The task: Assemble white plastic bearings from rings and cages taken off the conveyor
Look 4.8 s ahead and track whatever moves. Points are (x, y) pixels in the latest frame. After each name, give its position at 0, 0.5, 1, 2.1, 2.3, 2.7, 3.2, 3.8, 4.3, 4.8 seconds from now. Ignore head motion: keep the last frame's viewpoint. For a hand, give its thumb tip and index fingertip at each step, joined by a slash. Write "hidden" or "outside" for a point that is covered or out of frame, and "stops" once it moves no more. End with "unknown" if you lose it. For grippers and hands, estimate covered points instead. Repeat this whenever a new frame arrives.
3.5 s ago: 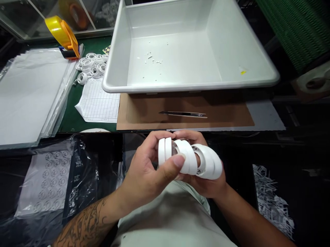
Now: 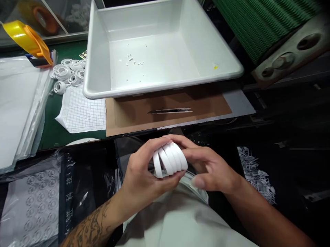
stack of white plastic rings: (170, 160) (175, 159) (175, 159) (157, 163) (157, 162) (156, 161) (72, 118) (53, 106) (130, 158) (149, 146)
left hand: (185, 171)/(175, 144) (173, 162)/(167, 127) (192, 188)/(166, 136) (180, 173)/(158, 152) (180, 172)/(158, 152) (181, 174)/(158, 151) (98, 115)/(76, 108) (85, 107)/(61, 93) (145, 158)/(132, 141) (143, 190)/(128, 129)
right hand: (187, 184)/(166, 171) (164, 181)/(158, 156) (162, 175)/(162, 165) (163, 152)/(159, 149) (162, 149)/(159, 149) (170, 142)/(157, 147) (157, 144)/(152, 141) (154, 144)/(151, 148) (111, 183)/(125, 181) (137, 163)/(140, 162)

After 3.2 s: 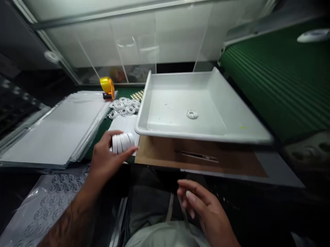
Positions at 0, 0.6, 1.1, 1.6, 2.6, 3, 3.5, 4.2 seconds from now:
stack of white plastic rings: (123, 143) (116, 133) (164, 195) (179, 189) (180, 199) (185, 204) (174, 195) (172, 200)
left hand: (139, 145)/(126, 136) (134, 138)/(122, 124) (174, 199)/(167, 180) (171, 232)/(162, 165) (190, 221)/(180, 180) (195, 228)/(183, 183) (189, 210)/(177, 178) (192, 231)/(175, 178)
right hand: (183, 187)/(176, 181) (182, 187)/(176, 189) (155, 213)/(157, 216) (168, 202)/(168, 201) (166, 215)/(160, 197) (171, 217)/(166, 178) (180, 211)/(173, 198) (178, 193)/(169, 176)

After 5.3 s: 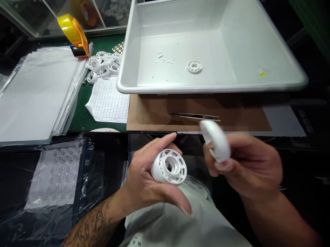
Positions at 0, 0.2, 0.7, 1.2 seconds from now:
white plastic bearing ring: (215, 141) (199, 160) (202, 159) (186, 165)
left hand: (197, 222)/(179, 135) (196, 224)/(179, 133) (190, 216)/(174, 129) (188, 216)/(172, 130)
right hand: (211, 166)/(201, 154) (205, 182)/(197, 169) (198, 180)/(189, 171) (183, 189)/(181, 182)

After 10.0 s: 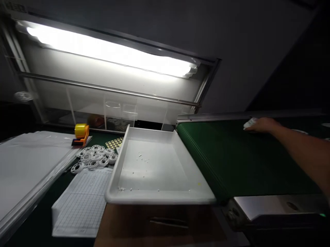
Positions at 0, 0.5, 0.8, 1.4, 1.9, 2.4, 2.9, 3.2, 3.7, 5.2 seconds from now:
stack of white plastic rings: (250, 124) (232, 188) outside outside outside outside outside outside outside outside

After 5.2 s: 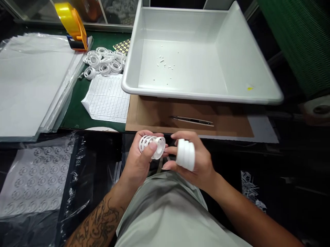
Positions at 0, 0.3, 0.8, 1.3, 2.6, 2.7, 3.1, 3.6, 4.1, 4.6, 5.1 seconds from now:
stack of white plastic rings: (186, 154) (181, 161) (218, 158) (213, 151) (186, 165) (187, 163) (190, 163) (192, 164) (212, 180) (204, 180) (211, 169)
bunch of small white plastic rings: (152, 146) (157, 158) (136, 130) (110, 47) hidden hidden hidden hidden hidden hidden hidden
left hand: (161, 141)/(152, 137) (184, 174)/(163, 146) (151, 130)/(135, 119) (116, 44)/(107, 38) (207, 183)/(188, 153) (206, 180)/(188, 151) (204, 181)/(190, 149) (211, 182)/(192, 154) (245, 209)/(214, 165) (206, 152)/(201, 166) (214, 195)/(191, 147)
right hand: (166, 165)/(166, 150) (164, 177)/(163, 144) (187, 159)/(178, 156) (194, 150)/(191, 158) (172, 171)/(172, 136) (174, 169)/(171, 136) (179, 178)/(172, 138) (177, 181)/(174, 138) (197, 188)/(192, 138) (189, 172)/(190, 137) (194, 186)/(187, 140)

